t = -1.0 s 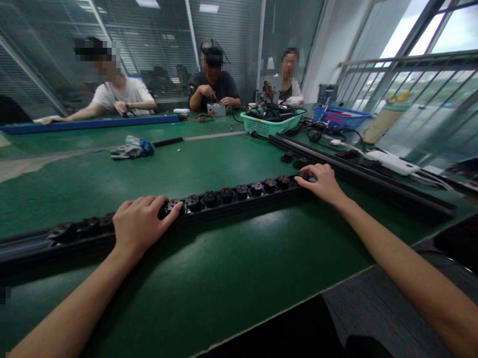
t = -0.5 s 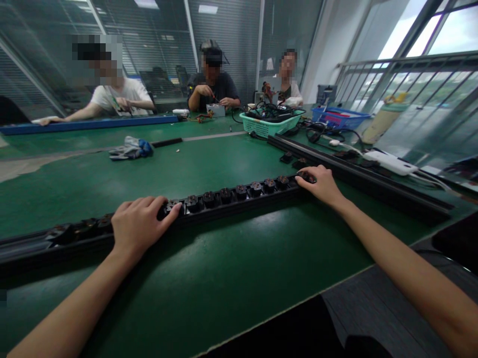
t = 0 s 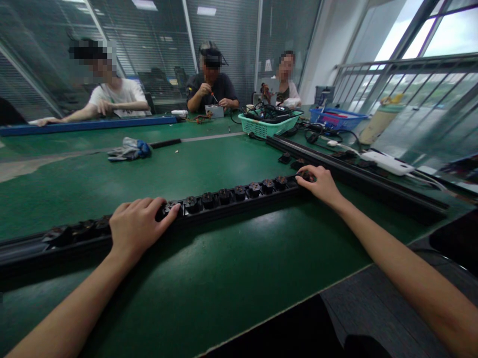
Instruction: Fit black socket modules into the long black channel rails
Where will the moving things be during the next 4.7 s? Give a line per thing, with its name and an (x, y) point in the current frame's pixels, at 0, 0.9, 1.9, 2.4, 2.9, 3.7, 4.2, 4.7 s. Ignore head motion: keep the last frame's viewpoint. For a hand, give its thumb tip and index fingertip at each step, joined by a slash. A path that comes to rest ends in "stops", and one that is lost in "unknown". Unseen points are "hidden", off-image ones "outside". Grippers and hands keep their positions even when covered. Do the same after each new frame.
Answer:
black socket module: (306, 176) (310, 175) (317, 173) (320, 173) (326, 171) (330, 170) (338, 171) (331, 174)
right hand: (297, 178)/(298, 175) (301, 177)/(302, 174) (307, 175)/(313, 172) (310, 174)/(316, 171) (315, 173)/(320, 170) (319, 172)/(325, 169) (328, 171)/(335, 168) (322, 174)/(324, 169)

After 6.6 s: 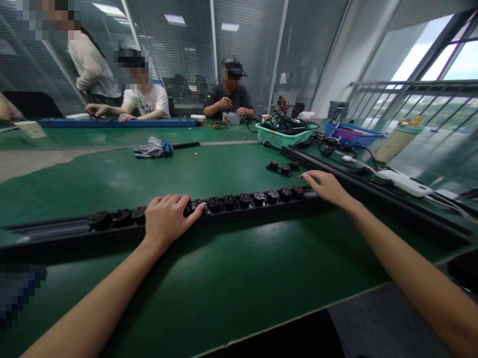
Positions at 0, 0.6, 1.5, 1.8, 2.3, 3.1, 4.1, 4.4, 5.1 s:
black socket module: (298, 192) (299, 192) (304, 191) (307, 191) (308, 190) (313, 189) (329, 185) (338, 184) (345, 184)
right hand: (302, 177)/(299, 181) (294, 195)/(294, 189) (295, 193)/(298, 190) (297, 192)/(300, 190) (298, 192)/(301, 190) (302, 191)/(306, 189) (318, 188)/(324, 187) (326, 187)/(332, 186) (334, 184)/(339, 184)

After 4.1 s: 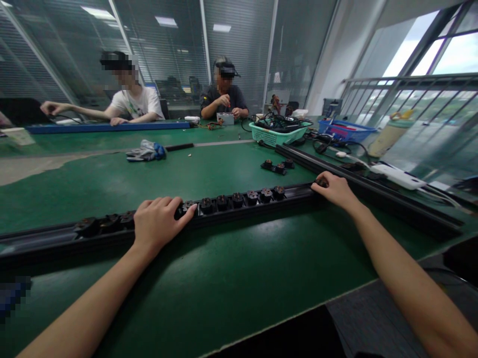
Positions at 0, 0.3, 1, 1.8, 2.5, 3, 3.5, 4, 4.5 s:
black socket module: (322, 182) (330, 180) (338, 180) (339, 183) (331, 184) (305, 170) stops
right hand: (312, 185)/(317, 184) (320, 183)/(326, 182) (328, 181)/(333, 180) (331, 182)/(337, 180) (334, 173)/(332, 184) (325, 173)/(321, 175) (278, 197)/(275, 184) (276, 195)/(276, 188) (277, 193)/(279, 189)

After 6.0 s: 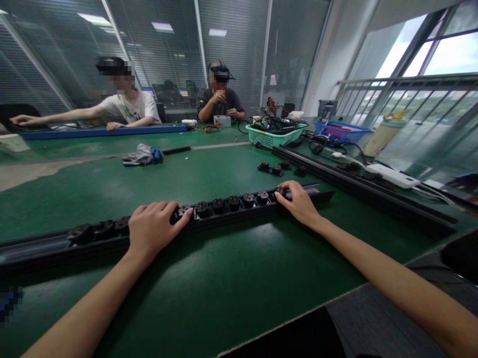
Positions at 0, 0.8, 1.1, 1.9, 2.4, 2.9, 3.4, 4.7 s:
black socket module: (282, 193) (287, 192) stops

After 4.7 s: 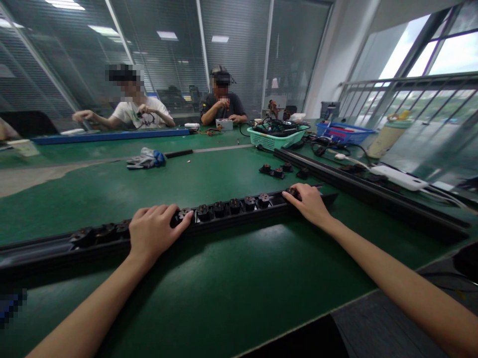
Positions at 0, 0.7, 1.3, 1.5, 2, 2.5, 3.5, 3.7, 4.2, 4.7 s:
black socket module: (293, 194) (297, 192) (300, 192) (303, 191) (304, 191) (306, 190) (315, 186) (318, 186) (329, 184) (344, 183)
right hand: (284, 194)/(289, 194) (289, 192)/(294, 193) (291, 191)/(297, 193) (293, 190)/(299, 192) (295, 190)/(300, 192) (296, 189)/(302, 191) (306, 187)/(312, 190) (308, 187)/(315, 189) (318, 185)/(325, 187) (336, 183)/(343, 183)

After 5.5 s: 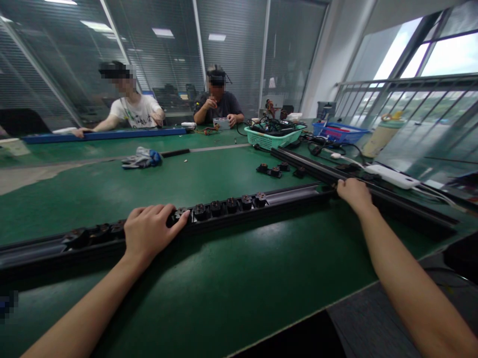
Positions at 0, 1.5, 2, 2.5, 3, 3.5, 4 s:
black socket module: (336, 185) (301, 179) stops
black socket module: (260, 201) (261, 199) (265, 199) (269, 197) (273, 195) (276, 196) (277, 195)
right hand: (336, 180)/(340, 187) (256, 202)/(257, 195) (260, 199)/(259, 197) (261, 198)/(263, 195) (264, 197)/(269, 195) (267, 196)/(274, 195) (268, 195)/(274, 194)

